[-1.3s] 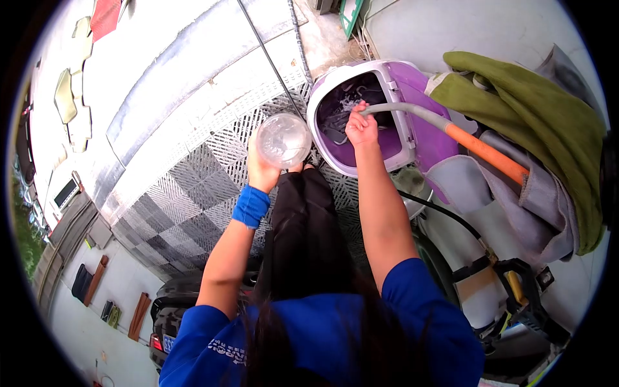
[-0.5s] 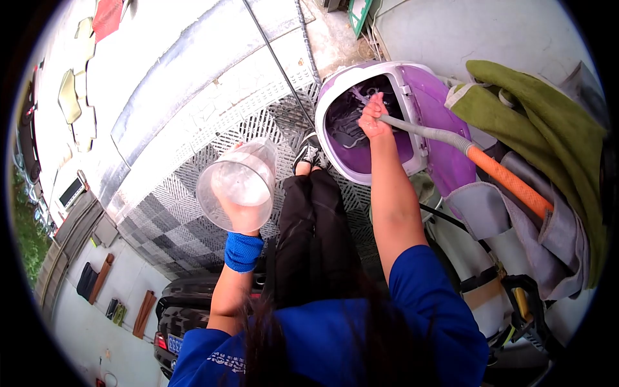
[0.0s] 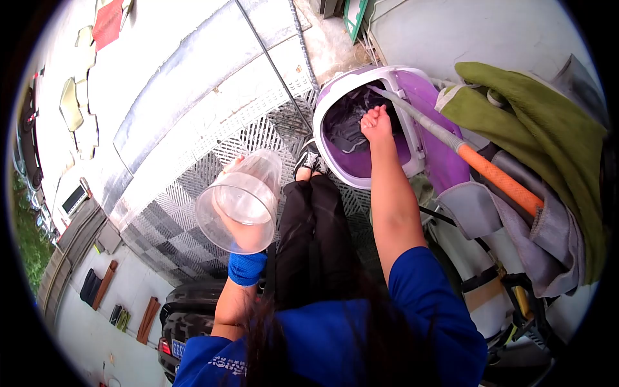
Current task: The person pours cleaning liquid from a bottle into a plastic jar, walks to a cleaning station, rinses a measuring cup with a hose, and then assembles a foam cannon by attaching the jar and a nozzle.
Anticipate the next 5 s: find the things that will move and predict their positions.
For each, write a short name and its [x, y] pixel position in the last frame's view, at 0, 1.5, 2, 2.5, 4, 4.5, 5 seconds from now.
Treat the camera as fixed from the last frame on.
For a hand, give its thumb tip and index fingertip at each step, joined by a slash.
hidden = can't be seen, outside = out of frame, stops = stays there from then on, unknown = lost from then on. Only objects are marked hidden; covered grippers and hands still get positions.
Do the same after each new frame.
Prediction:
clear plastic measuring cup: [242, 201] [174, 325] outside outside hidden hidden hidden
left hand: [273, 189]/[233, 165] [231, 336]/[139, 301] outside/[154, 379] outside unknown
right hand: [382, 102]/[376, 103] [436, 316]/[456, 316] [541, 290]/[569, 282] unknown

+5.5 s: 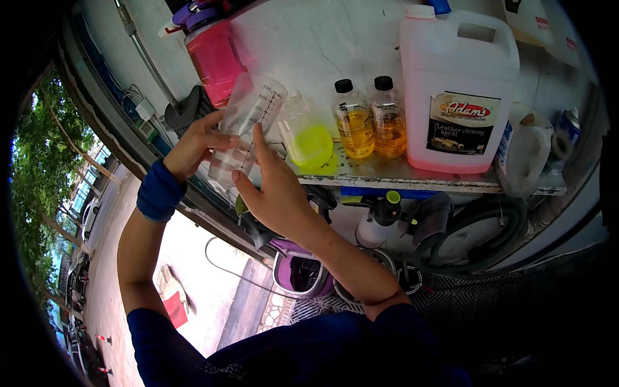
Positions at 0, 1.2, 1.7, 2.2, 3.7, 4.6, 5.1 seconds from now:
clear plastic measuring cup: [246, 130] [240, 123] [236, 119] [233, 117] [236, 109] [237, 102] [243, 103]
left hand: [236, 140]/[239, 112] [226, 125]/[236, 106] [221, 121]/[233, 104] [218, 116]/[229, 102] [221, 106]/[233, 94] [225, 88]/[234, 91] [231, 84]/[241, 87]
right hand: [237, 176]/[264, 126] [226, 172]/[253, 121] [221, 173]/[248, 119] [217, 173]/[244, 118] [217, 166]/[241, 112] [220, 158]/[244, 104] [229, 161]/[253, 104]

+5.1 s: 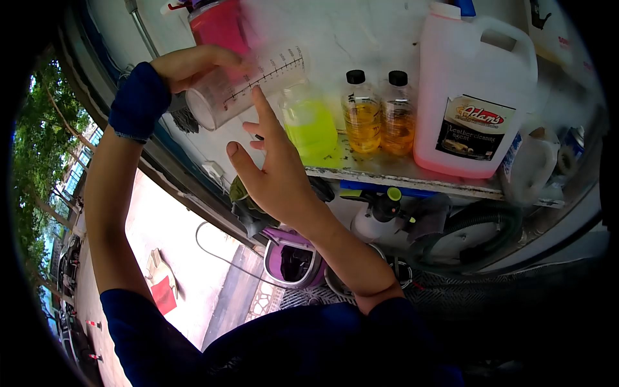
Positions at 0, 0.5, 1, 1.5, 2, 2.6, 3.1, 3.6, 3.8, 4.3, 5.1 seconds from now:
clear plastic measuring cup: [247, 87] [300, 209] [401, 283] [462, 269] [525, 272] [576, 168] [558, 158] [560, 157] [539, 149] stops
bunch of detailing brushes: [567, 164] [567, 164] [567, 164] [593, 216] [545, 264] [600, 156] [577, 134] [575, 129] [554, 121] stops
clear plastic jar of yellow-green liquid: [309, 122] [309, 122] [309, 122] [309, 122] [309, 122] [309, 122] [309, 122] [309, 122] [309, 122] [309, 122] [292, 174]
left hand: [236, 66]/[247, 70] [320, 261]/[303, 192] [412, 298]/[415, 244] [448, 293]/[454, 240] [498, 294]/[509, 239] [456, 289]/[468, 243] [375, 273]/[370, 237] [341, 274]/[337, 241] [325, 268]/[321, 237] [283, 251]/[283, 226] [219, 199]/[263, 178]
right hand: [231, 150]/[261, 89] [539, 203]/[559, 194] [552, 179]/[566, 168] [582, 225]/[589, 216] [542, 281]/[557, 256] [574, 160]/[599, 150] [563, 159]/[591, 157] [553, 176]/[574, 172] [548, 186]/[571, 187] [277, 120]/[318, 77] [210, 160]/[222, 61]

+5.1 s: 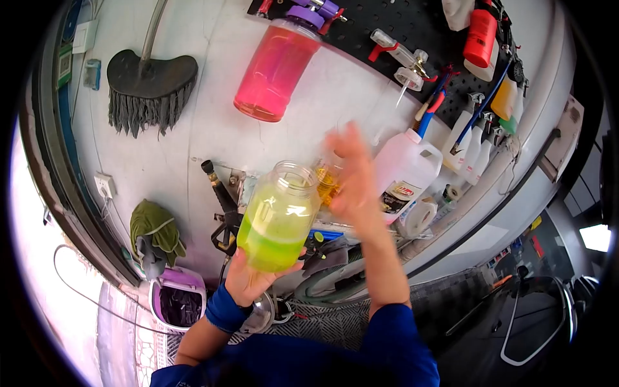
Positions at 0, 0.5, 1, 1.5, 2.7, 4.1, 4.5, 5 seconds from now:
clear plastic jar of yellow-green liquid: [279, 218] [266, 214] [268, 227] [272, 242] [261, 250] [216, 260] [198, 243] [204, 263]
clear foam cannon head with brass fitting and tube: [406, 61] [400, 55] [424, 30] [338, 77] [262, 194] [214, 210] [199, 211] [165, 238]
left hand: [241, 242]/[279, 221] [227, 250]/[266, 225] [235, 260]/[266, 235] [236, 277]/[266, 247] [234, 287]/[256, 255] [188, 310]/[214, 270] [175, 311]/[178, 269] [174, 318]/[185, 277]
right hand: [317, 204]/[353, 125] [391, 72]/[404, 50] [416, 34]/[424, 19] [319, 107]/[335, 69] [290, 219]/[287, 178] [204, 192]/[200, 190] [206, 205]/[203, 184] [152, 257]/[142, 229]

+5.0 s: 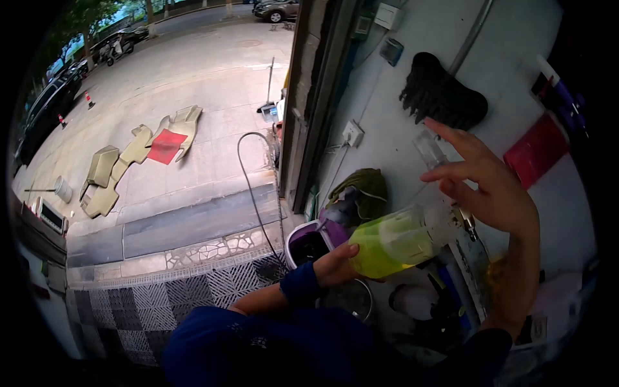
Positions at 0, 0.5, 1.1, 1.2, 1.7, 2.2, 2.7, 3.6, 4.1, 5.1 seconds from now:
clear plastic jar of yellow-green liquid: [399, 241] [401, 232] [432, 294] [436, 302] [459, 309] [495, 322] [529, 314] [577, 248] [566, 245] [566, 245]
clear foam cannon head with brass fitting and tube: [449, 189] [465, 199] [505, 258] [513, 271] [533, 291] [565, 314] [582, 294] hidden hidden hidden
left hand: [357, 243]/[383, 234] [368, 233]/[391, 231] [409, 267]/[426, 296] [419, 271]/[435, 310] [434, 288]/[450, 308] [477, 309]/[485, 314] [507, 324]/[518, 301] [575, 260]/[566, 241] [343, 259]/[349, 257] [322, 209]/[322, 202]
right hand: [437, 189]/[433, 173] [474, 262]/[453, 246] [524, 288]/[507, 237] [509, 316]/[507, 256] [531, 315]/[525, 284] unknown

